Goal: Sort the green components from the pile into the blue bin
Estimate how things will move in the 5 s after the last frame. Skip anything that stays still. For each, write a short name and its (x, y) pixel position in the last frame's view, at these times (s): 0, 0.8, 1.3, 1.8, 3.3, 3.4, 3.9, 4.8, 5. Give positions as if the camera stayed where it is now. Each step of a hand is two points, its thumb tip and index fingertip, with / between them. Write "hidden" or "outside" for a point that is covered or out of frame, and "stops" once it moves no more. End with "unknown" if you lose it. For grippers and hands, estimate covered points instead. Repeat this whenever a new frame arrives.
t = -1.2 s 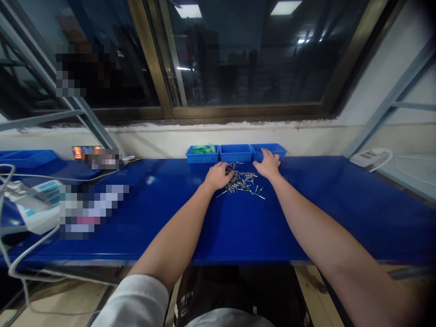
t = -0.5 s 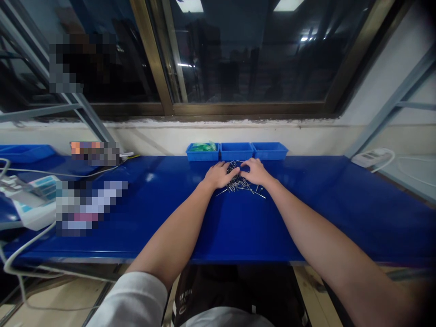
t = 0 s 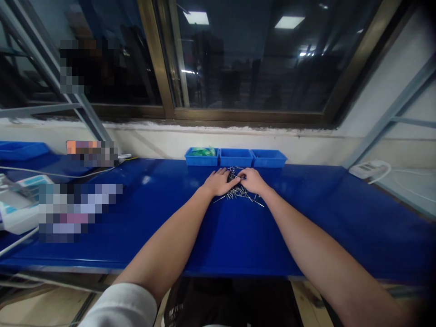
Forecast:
left hand: (240, 180)/(231, 171) (237, 175)/(237, 174) (236, 173)/(235, 175) (232, 174)/(230, 167) (240, 185)/(234, 170) (240, 184)/(234, 169) (235, 172)/(235, 176) (234, 173)/(230, 167) (235, 176)/(230, 170)
right hand: (238, 179)/(237, 178) (239, 167)/(241, 178) (238, 172)/(239, 170) (254, 166)/(262, 154) (240, 171)/(237, 171) (240, 170)/(238, 169) (237, 167)/(239, 170) (249, 163)/(252, 156) (247, 167)/(254, 155)

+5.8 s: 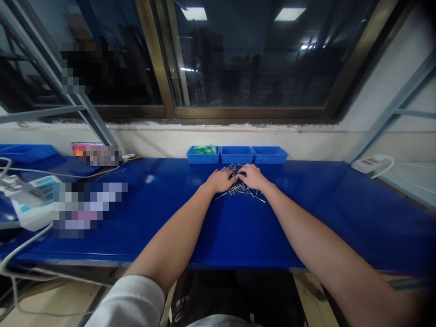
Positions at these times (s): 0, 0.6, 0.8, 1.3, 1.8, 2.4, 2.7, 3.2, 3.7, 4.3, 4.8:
left hand: (238, 177)/(236, 171) (237, 176)/(236, 175) (233, 174)/(233, 176) (232, 168)/(233, 170) (234, 166)/(234, 168) (230, 168)/(231, 167) (231, 169)/(232, 167) (239, 178)/(235, 170) (236, 175)/(236, 176) stops
right hand: (238, 175)/(237, 175) (239, 174)/(239, 177) (238, 175)/(239, 176) (239, 170)/(239, 174) (241, 165)/(242, 165) (255, 162)/(258, 152) (251, 165)/(256, 152) (239, 171)/(240, 166) (237, 175)/(237, 175) (238, 180)/(236, 176) (239, 176)/(238, 177)

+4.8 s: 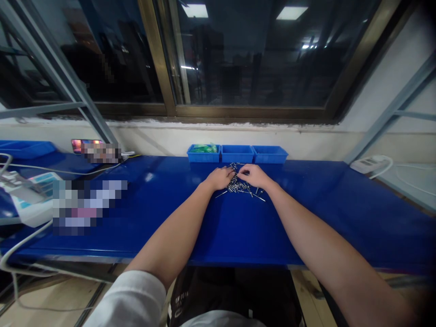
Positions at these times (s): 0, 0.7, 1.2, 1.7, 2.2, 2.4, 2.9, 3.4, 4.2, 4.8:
left hand: (235, 173)/(236, 174) (236, 167)/(235, 171) (235, 168)/(233, 159) (234, 171)/(232, 162) (236, 175)/(235, 171) (236, 176)/(235, 172) (236, 176)/(235, 172) (235, 173)/(228, 159) (230, 171)/(226, 164) (226, 168)/(227, 165)
right hand: (238, 175)/(238, 176) (241, 163)/(242, 169) (249, 161)/(247, 159) (250, 164)/(258, 150) (237, 177)/(237, 172) (237, 176)/(237, 175) (241, 168)/(244, 156) (246, 161)/(245, 159) (252, 165)/(249, 165) (243, 169)/(244, 167)

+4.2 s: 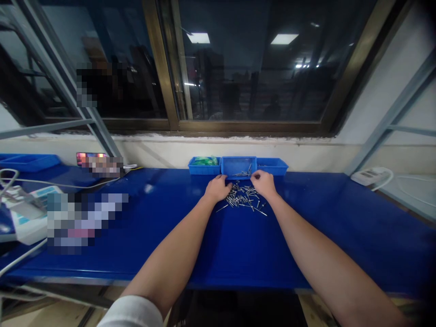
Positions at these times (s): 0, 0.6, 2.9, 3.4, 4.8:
right hand: (253, 177)/(250, 177) (244, 181)/(245, 179) (245, 180)/(243, 178) (245, 178)/(247, 176) (254, 168)/(254, 165)

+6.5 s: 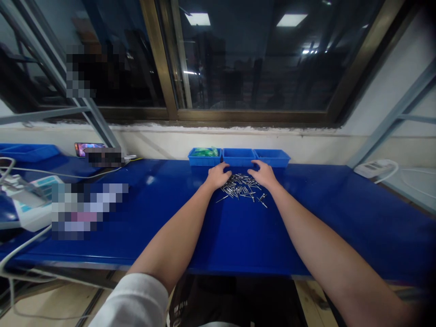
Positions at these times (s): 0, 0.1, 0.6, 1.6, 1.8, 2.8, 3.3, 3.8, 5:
thin metal pin: hidden hidden hidden hidden (240, 174) (249, 164) hidden hidden hidden
left hand: (230, 171)/(230, 166) (230, 171)/(229, 166) (237, 177)/(234, 171) (239, 175)/(240, 175) (236, 175)/(239, 173) (233, 166)/(231, 165) (213, 162)/(208, 155) (218, 165)/(208, 157) (240, 177)/(239, 180)
right hand: (250, 169)/(250, 163) (251, 169)/(251, 163) (242, 178)/(242, 174) (243, 170)/(242, 175) (242, 174)/(240, 177) (255, 161)/(254, 163) (262, 164)/(268, 153) (257, 171)/(266, 156) (239, 179)/(237, 181)

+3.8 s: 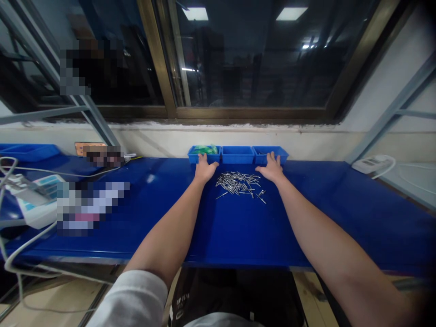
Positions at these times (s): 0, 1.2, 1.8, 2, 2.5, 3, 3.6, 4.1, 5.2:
left hand: (217, 163)/(207, 154) (239, 174)/(238, 177) (238, 173)/(239, 172) (235, 170)/(236, 172) (234, 169)/(235, 167) (228, 169)/(229, 165) (238, 178)/(233, 173) (237, 174)/(235, 170) (234, 171)/(235, 166)
right hand: (256, 168)/(265, 153) (238, 176)/(237, 178) (239, 170)/(238, 172) (239, 167)/(238, 168) (244, 165)/(243, 165) (256, 162)/(264, 148) (238, 174)/(239, 173) (238, 169)/(238, 172) (241, 167)/(241, 167)

